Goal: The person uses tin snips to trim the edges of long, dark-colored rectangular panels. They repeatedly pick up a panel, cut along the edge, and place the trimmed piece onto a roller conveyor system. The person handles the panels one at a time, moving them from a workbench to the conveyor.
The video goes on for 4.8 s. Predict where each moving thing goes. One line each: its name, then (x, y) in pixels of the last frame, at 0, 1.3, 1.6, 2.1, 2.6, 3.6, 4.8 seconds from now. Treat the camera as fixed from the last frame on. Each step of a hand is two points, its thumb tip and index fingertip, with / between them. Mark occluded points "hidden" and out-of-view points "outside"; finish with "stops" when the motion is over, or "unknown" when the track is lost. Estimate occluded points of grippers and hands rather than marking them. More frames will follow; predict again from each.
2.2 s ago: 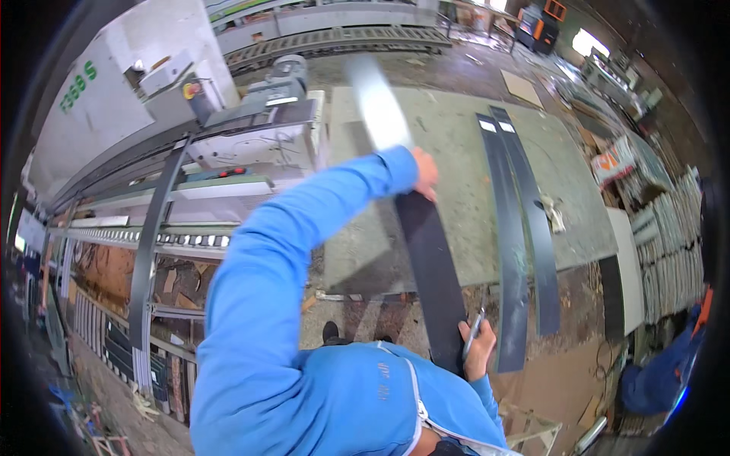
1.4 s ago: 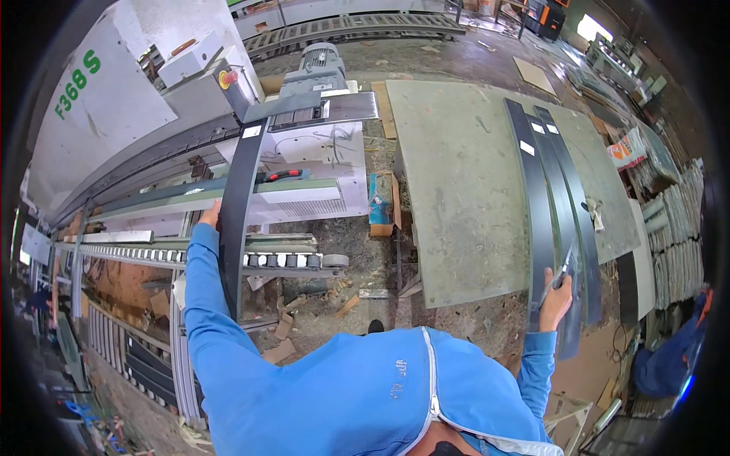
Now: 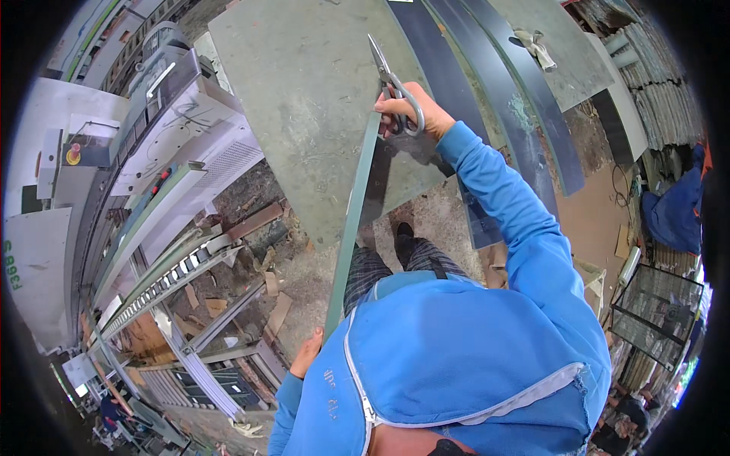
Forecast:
metal tin snips: (392, 84) (413, 121) (412, 122) (410, 120) (425, 105) (412, 118) (515, 241)
long dark panel with two labels: (338, 296) (343, 299) (343, 300) (342, 300) (342, 298) (339, 298) (384, 122)
left hand: (317, 329)/(331, 342) (328, 338)/(338, 359) (334, 340)/(339, 357) (335, 343)/(339, 355) (335, 351)/(332, 341) (340, 354)/(323, 363) (402, 117)/(393, 93)
right hand: (379, 107)/(381, 113) (431, 131)/(439, 119) (425, 131)/(434, 118) (426, 126)/(433, 114) (443, 117)/(450, 107) (436, 125)/(440, 116) (497, 239)/(513, 240)

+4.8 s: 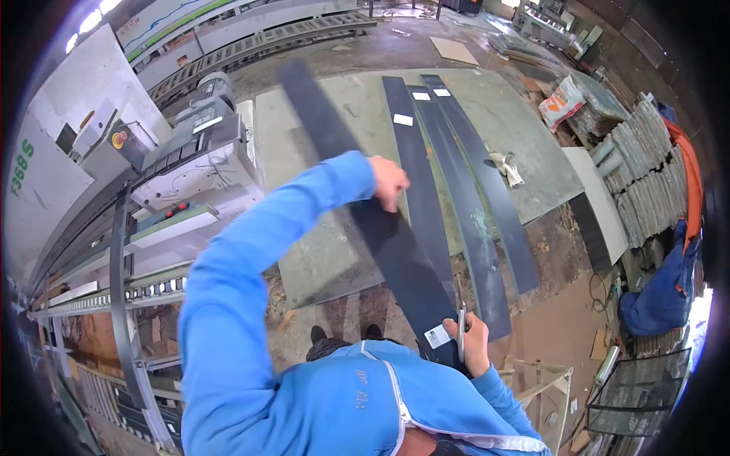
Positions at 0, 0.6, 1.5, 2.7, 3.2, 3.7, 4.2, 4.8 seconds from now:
metal tin snips: (462, 327) (479, 273) (377, 231) (395, 226) stops
long dark panel with two labels: (371, 217) (424, 174) (426, 194) stops
long dark green-edged panel: (117, 274) (117, 274) (171, 248) (305, 375) (301, 377) (299, 378) stops
left hand: (383, 216)/(382, 197) (159, 207)/(155, 208) (165, 250)/(171, 263) (277, 405)/(278, 422) (275, 409)/(276, 426) (277, 412)/(279, 426) stops
right hand: (446, 323)/(462, 327) (467, 259)/(463, 268) (366, 231)/(380, 225) (399, 235)/(411, 228) (406, 239)/(413, 231) stops

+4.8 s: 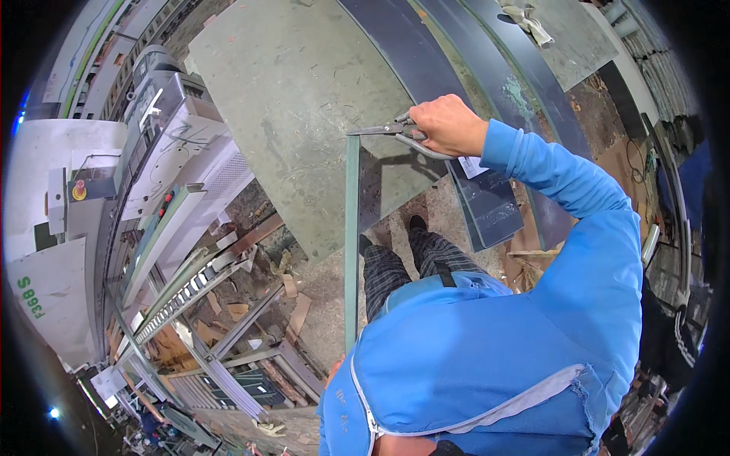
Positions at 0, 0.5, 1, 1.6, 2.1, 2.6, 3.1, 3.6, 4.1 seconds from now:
metal tin snips: (397, 130) (406, 127) (407, 92) (401, 114) (402, 117) (403, 118) (405, 121) stops
left hand: (346, 358)/(353, 367) (343, 369)/(354, 370) (347, 384)/(335, 380) (342, 388)/(336, 393) (342, 384)/(333, 387) (346, 381)/(335, 387) (345, 379)/(335, 385) (341, 379)/(332, 384) (338, 377)/(330, 383)
right hand: (419, 134)/(426, 124) (426, 131)/(430, 123) (424, 100)/(431, 90) (423, 120)/(427, 105) (429, 122)/(431, 109) (431, 125)/(435, 115) (428, 131)/(435, 118) stops

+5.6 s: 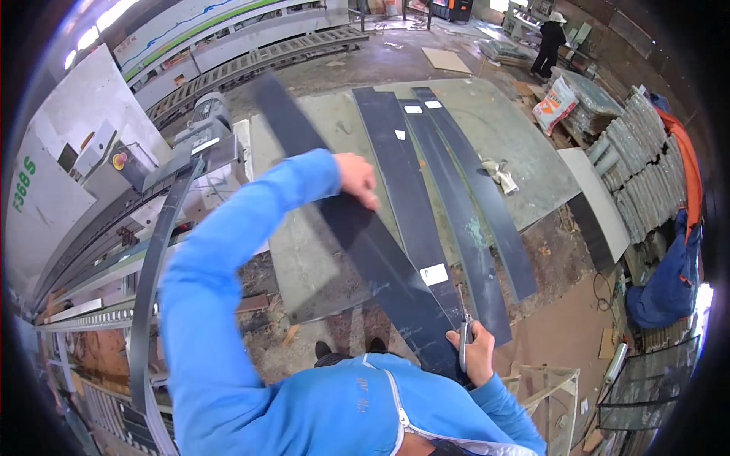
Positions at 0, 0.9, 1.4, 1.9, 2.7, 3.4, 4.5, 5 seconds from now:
metal tin snips: (465, 334) (465, 266) (472, 270) (411, 218) (361, 198) (378, 222) (373, 229) (374, 230)
long dark green-edged panel: (351, 226) (424, 191) (422, 198) stops
long dark green-edged panel: (148, 274) (148, 274) (148, 274) (160, 276) (281, 345) (305, 383) (300, 390) (297, 391)
left hand: (376, 207)/(364, 194) (423, 168)/(398, 154) (222, 187)/(217, 186) (163, 260)/(166, 273) (259, 381)/(263, 400) (285, 419)/(287, 436) (291, 426)/(292, 440) (291, 428)/(291, 440)
right hand: (450, 334)/(463, 331) (453, 264)/(467, 267) (461, 267)/(474, 265) (405, 227)/(419, 224) (346, 208)/(353, 211) (389, 229)/(396, 218) (387, 236)/(394, 226) (391, 237)/(395, 228)

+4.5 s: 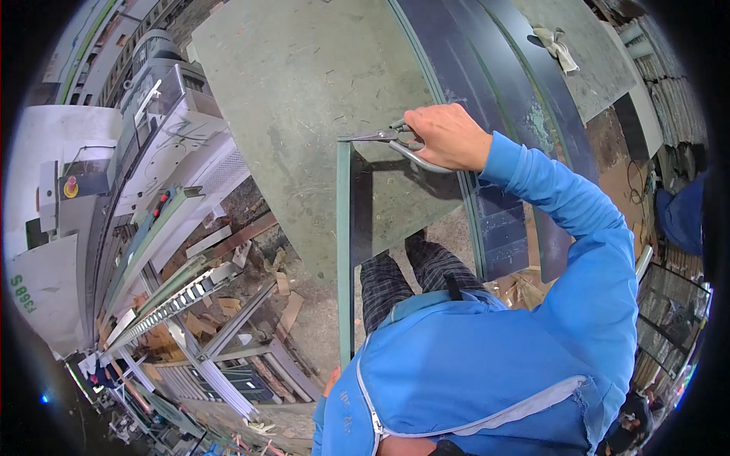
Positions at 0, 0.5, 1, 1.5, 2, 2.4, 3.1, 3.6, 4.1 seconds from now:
metal tin snips: (390, 137) (391, 137) (407, 97) (398, 124) (412, 133) stops
long dark green-edged panel: (346, 313) (343, 316) (349, 319) (345, 331) (345, 326) (342, 325) stops
left hand: (347, 365)/(351, 375) (347, 367)/(351, 375) (342, 376)/(343, 373) (347, 400)/(331, 405) (348, 393)/(332, 397) (347, 391)/(332, 394) (348, 388)/(333, 391) stops
right hand: (413, 144)/(420, 127) (419, 144)/(422, 129) (431, 111)/(440, 100) (427, 132)/(430, 114) (440, 140)/(445, 127) (439, 139)/(443, 127) (433, 144)/(440, 127) stops

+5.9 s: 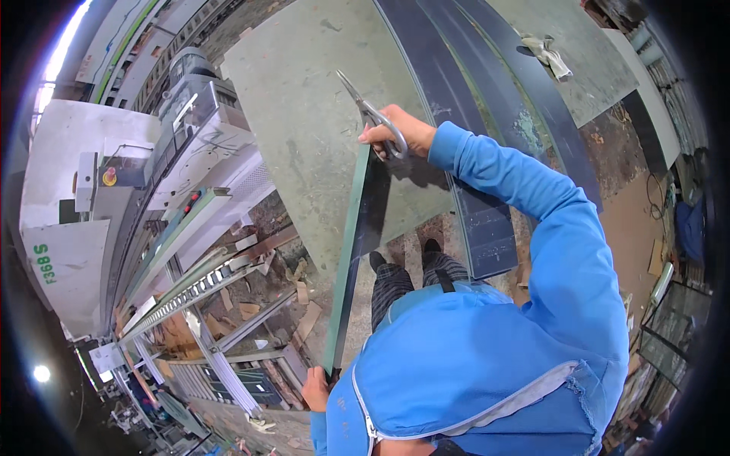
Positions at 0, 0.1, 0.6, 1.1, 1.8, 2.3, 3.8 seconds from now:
metal tin snips: (372, 113) (377, 115) (405, 146) (404, 146) (386, 245) (536, 265) (613, 279)
long dark green-edged panel: (339, 313) (339, 314) (341, 317) (339, 317) (313, 343) (367, 176) (443, 99)
long dark panel with green smudge: (509, 105) (509, 105) (509, 105) (509, 105) (509, 105) (509, 105) (556, 148)
left hand: (338, 373)/(323, 376) (338, 374)/(323, 376) (340, 376)/(324, 377) (337, 376)/(322, 377) (300, 387)/(285, 387) (363, 124)/(341, 111) (527, 123)/(521, 137)
right hand: (364, 141)/(372, 142) (376, 140)/(384, 137) (432, 152)/(433, 141) (432, 154)/(437, 148) (413, 231)/(403, 200) (516, 267)/(539, 263) (600, 279)/(599, 282)

